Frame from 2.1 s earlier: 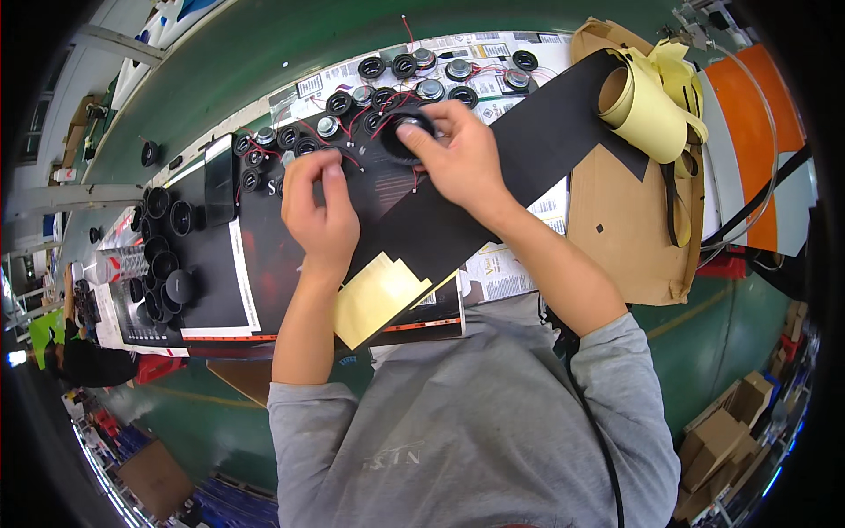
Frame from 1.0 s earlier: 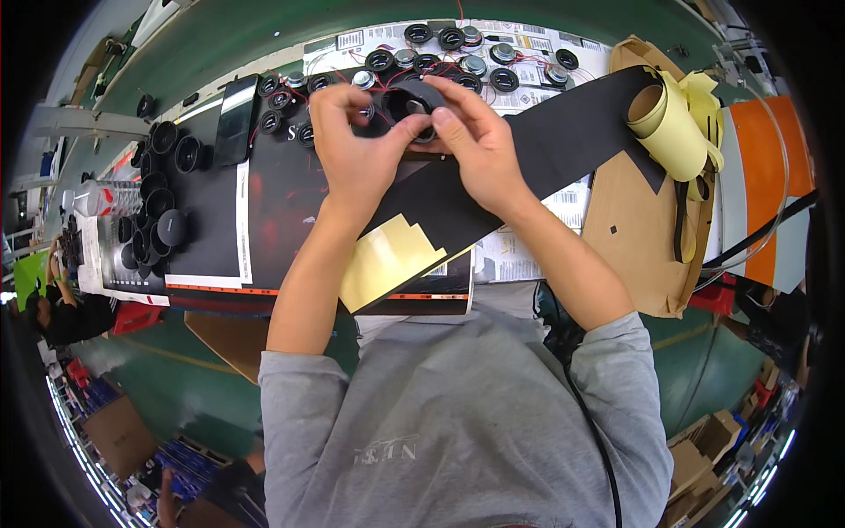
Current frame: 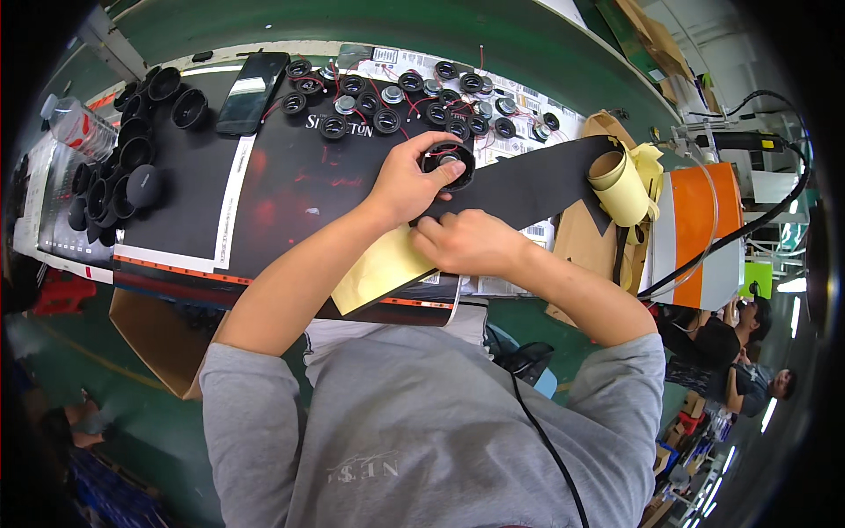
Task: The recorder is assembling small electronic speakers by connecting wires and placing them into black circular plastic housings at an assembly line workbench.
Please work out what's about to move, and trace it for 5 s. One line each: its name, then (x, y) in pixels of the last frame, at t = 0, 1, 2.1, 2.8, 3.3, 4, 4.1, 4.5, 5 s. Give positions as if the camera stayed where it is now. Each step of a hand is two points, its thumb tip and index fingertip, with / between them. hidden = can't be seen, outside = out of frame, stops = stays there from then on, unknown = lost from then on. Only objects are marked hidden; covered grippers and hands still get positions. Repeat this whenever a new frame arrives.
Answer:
black round plastic housing with speaker: (448, 165) (445, 168) (406, 164) (397, 151) (389, 140) (329, 32) (293, 31) stops
small speaker with red and black wires: hidden (613, 79) (613, 79) (613, 79) (613, 79) (613, 79) (613, 79) (579, 49) (532, 152)
left hand: (462, 166)/(462, 145) (452, 156)/(456, 137) (435, 168)/(430, 146) (438, 157)/(434, 135) (442, 162)/(436, 124) (376, 8)/outside outside (501, 43)/(490, 29) (374, 156)/(371, 174)
right hand: (441, 247)/(437, 235) (459, 160)/(463, 147) (448, 147)/(426, 137) (453, 135)/(433, 126) (448, 140)/(436, 117) (409, 164)/(411, 166) (399, 168)/(402, 170) (418, 151)/(417, 150) (405, 177)/(411, 137)

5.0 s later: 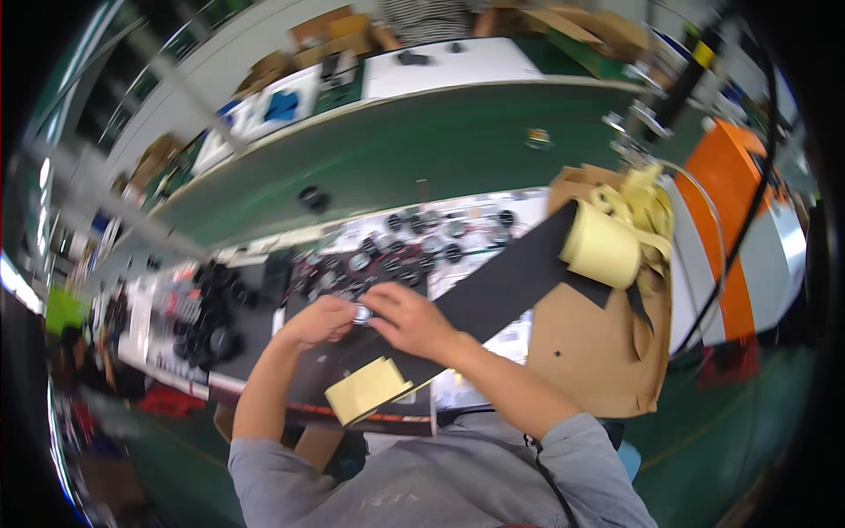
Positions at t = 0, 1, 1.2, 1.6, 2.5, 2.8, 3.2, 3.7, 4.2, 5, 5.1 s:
black round plastic housing: (222, 343) (251, 324) (309, 290) (381, 294) (386, 300) (386, 298) (396, 278) (396, 304) (391, 310) (400, 294) (391, 293)
small speaker with red and black wires: (360, 314) (332, 334) (357, 299) (361, 292) hidden hidden hidden hidden hidden (367, 373) (356, 375)
left hand: (358, 310)/(361, 323) (249, 321)/(260, 306) (289, 278)/(319, 263) (365, 275)/(398, 273) (371, 284)/(398, 282) (351, 273)/(390, 278) (385, 298)/(366, 269) (399, 305)/(399, 289) (402, 308)/(399, 297) (393, 295)/(386, 287) (382, 290)/(370, 278)
right hand: (372, 325)/(363, 297) (390, 315)/(390, 302) (409, 286)/(407, 271) (397, 309)/(398, 287) (393, 331)/(393, 315) (385, 299)/(390, 286) (391, 277)/(404, 267) (399, 278)/(393, 274) (399, 285)/(395, 281) (411, 265)/(395, 271) (402, 269)/(388, 268)

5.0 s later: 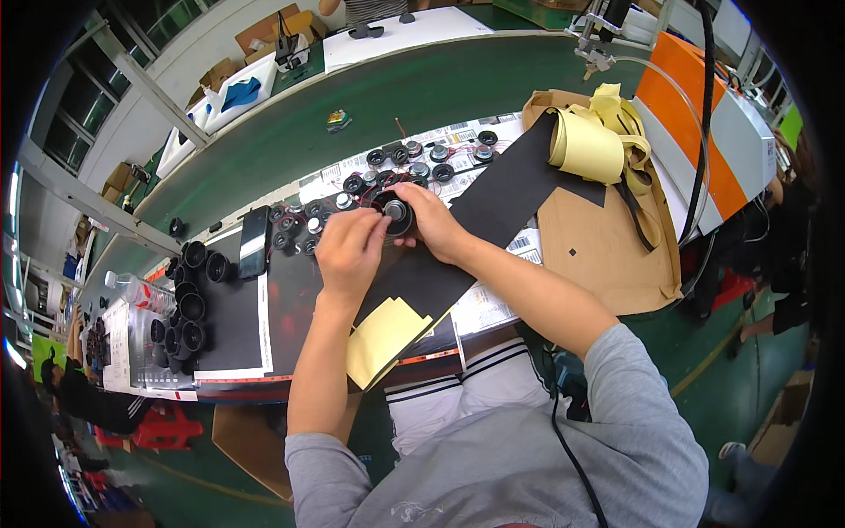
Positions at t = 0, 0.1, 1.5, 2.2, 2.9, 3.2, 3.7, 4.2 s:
black round plastic housing: (392, 214) (382, 214) (379, 238) (380, 237) (382, 236) (380, 232) (398, 213) (380, 241)
small speaker with red and black wires: (393, 210) (385, 213) (380, 232) (381, 230) (384, 232) (382, 229) (378, 232) (374, 236)
left hand: (383, 222)/(375, 211) (370, 218)/(356, 207) (387, 308)/(387, 295) (382, 293)/(379, 288) (375, 240)/(374, 233) (380, 248)/(383, 233) (409, 241)/(398, 216) (386, 256)/(362, 223)
right hand: (397, 188)/(380, 202) (388, 193)/(372, 200) (370, 241)/(363, 231) (371, 237)/(364, 229) (380, 207)/(368, 225) (377, 206)/(374, 228) (402, 183)/(386, 201) (373, 234)/(361, 220)

